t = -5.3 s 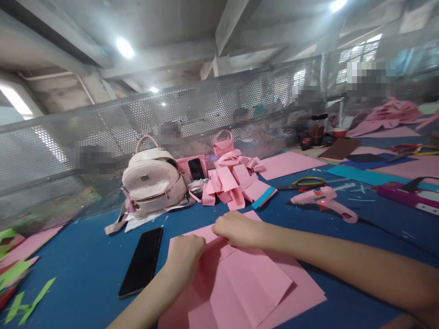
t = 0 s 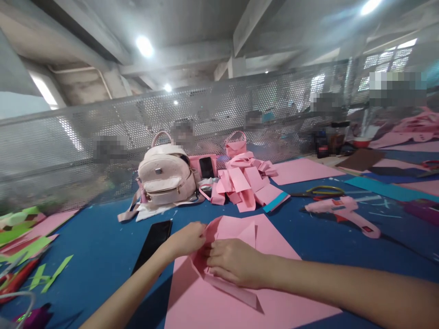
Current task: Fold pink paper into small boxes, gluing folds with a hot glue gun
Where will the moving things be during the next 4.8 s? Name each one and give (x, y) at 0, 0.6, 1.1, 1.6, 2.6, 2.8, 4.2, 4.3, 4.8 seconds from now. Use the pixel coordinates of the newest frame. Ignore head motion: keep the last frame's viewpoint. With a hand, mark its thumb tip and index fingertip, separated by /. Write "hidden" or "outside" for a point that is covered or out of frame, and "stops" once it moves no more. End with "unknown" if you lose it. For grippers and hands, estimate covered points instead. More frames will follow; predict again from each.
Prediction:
partly folded pink paper box: (230, 260) (227, 268) (227, 258) (223, 255) (229, 251) (233, 242) (227, 227) (224, 217) (215, 191)
left hand: (201, 234)/(204, 243) (201, 237)/(203, 246) (199, 232)/(204, 238) (200, 224)/(208, 226) (194, 232)/(206, 201) (195, 255)/(204, 199) (212, 243)/(199, 191) (211, 238)/(195, 185) (209, 212)/(173, 173)
right hand: (211, 272)/(206, 274) (211, 254)/(211, 251) (213, 258)/(216, 249) (218, 257)/(210, 245) (229, 238)/(224, 236) (231, 230)/(226, 231) (243, 197)/(234, 200) (244, 196)/(235, 193) (249, 189)/(243, 182)

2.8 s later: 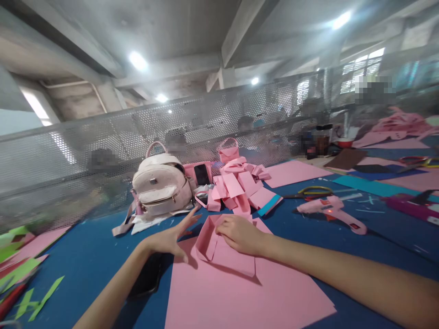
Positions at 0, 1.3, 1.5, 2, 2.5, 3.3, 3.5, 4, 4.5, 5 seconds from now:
partly folded pink paper box: (226, 248) (219, 233) (216, 223) (206, 198) (213, 197) (213, 205) (210, 208) (212, 211) (209, 210) (212, 203)
left hand: (188, 264)/(196, 207) (205, 250)/(192, 200) (204, 245)/(187, 194) (199, 220)/(164, 184) (217, 224)/(181, 192) (189, 208)/(191, 204) (190, 210)/(193, 207) (197, 213)/(201, 214) (186, 206)/(200, 202) (189, 207)/(199, 205)
right hand: (224, 236)/(219, 237) (232, 203)/(225, 206) (233, 202)/(225, 200) (238, 194)/(233, 189) (215, 232)/(206, 214) (226, 210)/(223, 199) (226, 211)/(220, 202) (225, 216)/(223, 210) (225, 213)/(223, 210) (226, 209)/(223, 202)

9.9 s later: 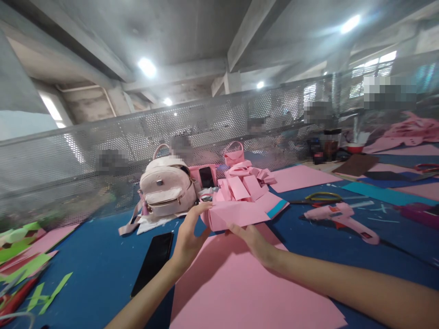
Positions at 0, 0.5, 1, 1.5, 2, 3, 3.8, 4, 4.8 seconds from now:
partly folded pink paper box: (233, 216) (232, 214) (215, 206) (213, 207) (223, 217) (213, 217) (217, 280) (226, 286) (224, 287)
left hand: (210, 224)/(212, 206) (212, 226)/(216, 213) (203, 230)/(221, 235) (209, 228)/(222, 231) (210, 227)/(216, 230) (194, 218)/(202, 215) (193, 233)/(192, 240) (198, 247)/(195, 251) (195, 253)/(197, 255)

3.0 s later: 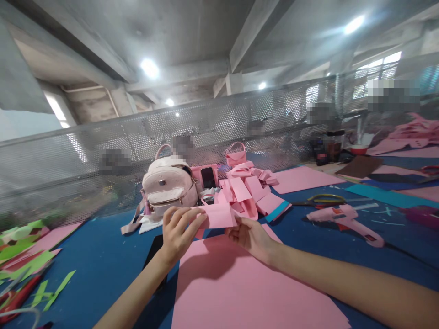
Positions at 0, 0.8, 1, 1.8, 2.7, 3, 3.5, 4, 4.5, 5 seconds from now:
partly folded pink paper box: (216, 218) (220, 279) (229, 286) (227, 287) (234, 275) (236, 271) (232, 273) (233, 274) (234, 271) (235, 268)
left hand: (198, 218)/(206, 215) (196, 233)/(195, 240) (201, 247)/(198, 251) (198, 253)/(200, 254) (211, 236)/(212, 243) (210, 246)/(214, 250) (220, 283)/(225, 263) (223, 289)/(225, 265) (228, 279)/(228, 253) (224, 265)/(229, 254)
right hand: (234, 219)/(236, 221) (220, 228)/(215, 219) (229, 240)/(227, 240) (226, 249)/(223, 246) (228, 258)/(221, 255) (230, 251)/(224, 255) (232, 247)/(228, 251) (217, 239)/(217, 243) (228, 235)/(226, 236) (237, 231)/(233, 232)

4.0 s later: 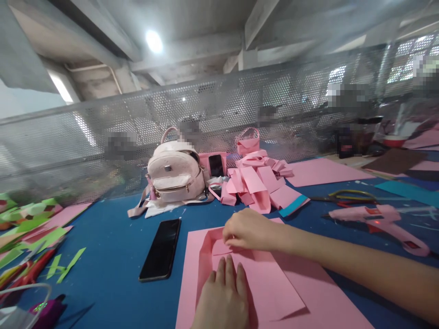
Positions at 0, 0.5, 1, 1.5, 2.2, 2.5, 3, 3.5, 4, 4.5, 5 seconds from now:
partly folded pink paper box: (250, 277) (250, 273) (252, 270) (224, 243) (242, 281) (237, 267) (257, 278) (264, 281) (266, 282) (268, 285) (267, 287)
left hand: (237, 291)/(239, 263) (243, 282)/(243, 251) (239, 266)/(245, 253) (181, 195)/(189, 183) (220, 245)/(231, 226) (217, 239)/(221, 220) (223, 239)/(226, 244) (226, 240)/(226, 250) (228, 242)/(224, 248) (227, 248)/(225, 251) (216, 248)/(221, 251)
right hand: (231, 236)/(231, 241) (243, 231)/(241, 232) (254, 227)/(249, 229) (247, 215)/(241, 217) (233, 235)/(233, 229) (245, 228)/(236, 233) (246, 233)/(237, 239) (244, 234)/(238, 240) (240, 240)/(235, 243) (236, 238)/(235, 242) (242, 235)/(236, 237)

